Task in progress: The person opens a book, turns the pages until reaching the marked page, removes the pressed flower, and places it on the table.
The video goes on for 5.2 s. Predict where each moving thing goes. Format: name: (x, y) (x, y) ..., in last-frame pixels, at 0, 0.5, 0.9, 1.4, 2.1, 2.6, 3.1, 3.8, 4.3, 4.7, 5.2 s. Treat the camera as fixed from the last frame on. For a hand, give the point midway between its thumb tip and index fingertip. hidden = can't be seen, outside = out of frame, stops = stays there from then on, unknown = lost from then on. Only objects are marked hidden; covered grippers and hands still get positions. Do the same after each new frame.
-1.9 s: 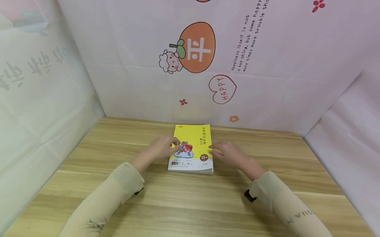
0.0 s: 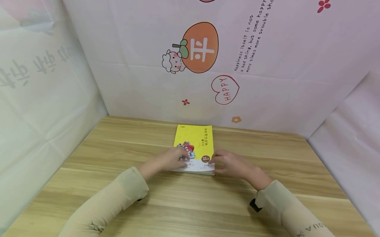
left hand: (192, 163) (191, 166) (192, 167) (194, 167) (197, 166) (201, 164) (200, 162) (197, 163) (196, 143) (188, 132) (175, 132)
right hand: (215, 169) (213, 167) (212, 164) (211, 160) (209, 156) (207, 154) (208, 154) (208, 167) (208, 170) stops

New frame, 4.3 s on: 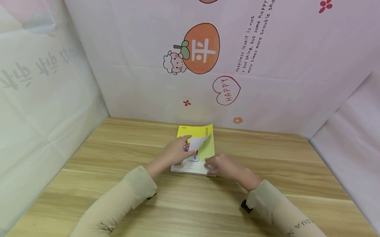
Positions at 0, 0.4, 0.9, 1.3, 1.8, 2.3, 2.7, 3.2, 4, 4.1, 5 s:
yellow paperback book: (195, 149) (193, 149) (189, 148) (183, 148) (180, 148) stops
left hand: (197, 144) (190, 132) (177, 132) (180, 141) (178, 146) (175, 148) unknown
right hand: (210, 171) (210, 171) (209, 172) (209, 172) (209, 172) (211, 172) (213, 172) (214, 172) (215, 171) (215, 171) (217, 160)

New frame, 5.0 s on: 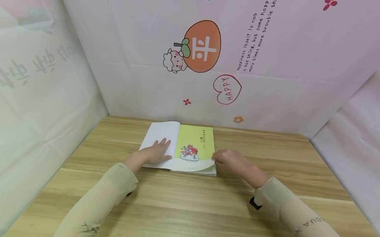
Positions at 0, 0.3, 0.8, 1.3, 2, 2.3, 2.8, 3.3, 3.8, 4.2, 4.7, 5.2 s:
right hand: (217, 160) (218, 155) (215, 149) (215, 143) (197, 150) (192, 149) (192, 148) (183, 156) (179, 162) (178, 165) (176, 169) (175, 172)

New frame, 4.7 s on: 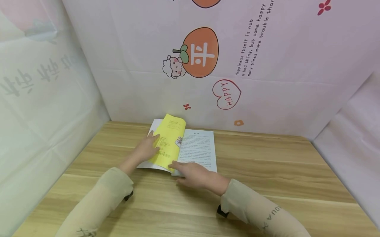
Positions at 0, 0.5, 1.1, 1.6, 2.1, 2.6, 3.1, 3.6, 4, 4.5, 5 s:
left hand: (163, 141) (168, 141) (171, 147) stops
right hand: (176, 174) (174, 177) (174, 178) (184, 175) (198, 171) (207, 171) (214, 176) (216, 177) (217, 176) (218, 172) (213, 164)

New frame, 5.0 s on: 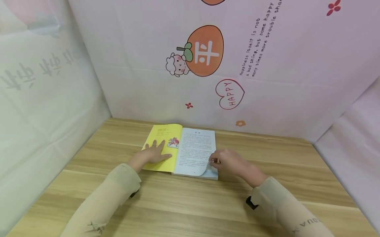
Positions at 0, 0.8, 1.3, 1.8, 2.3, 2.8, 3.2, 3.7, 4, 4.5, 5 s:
right hand: (214, 164) (208, 153) (212, 144) (211, 142) (196, 150) (187, 159) (182, 164) (177, 167) (173, 172) (172, 177) (174, 177)

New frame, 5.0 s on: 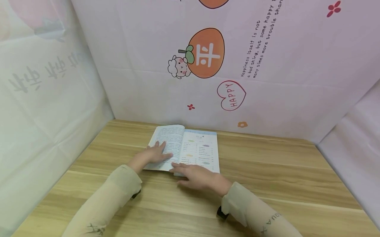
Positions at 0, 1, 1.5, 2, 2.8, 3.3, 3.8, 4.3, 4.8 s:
right hand: (176, 178) (204, 171) (211, 176) (215, 178) (217, 177) (218, 176) (220, 173) (217, 169) (214, 163)

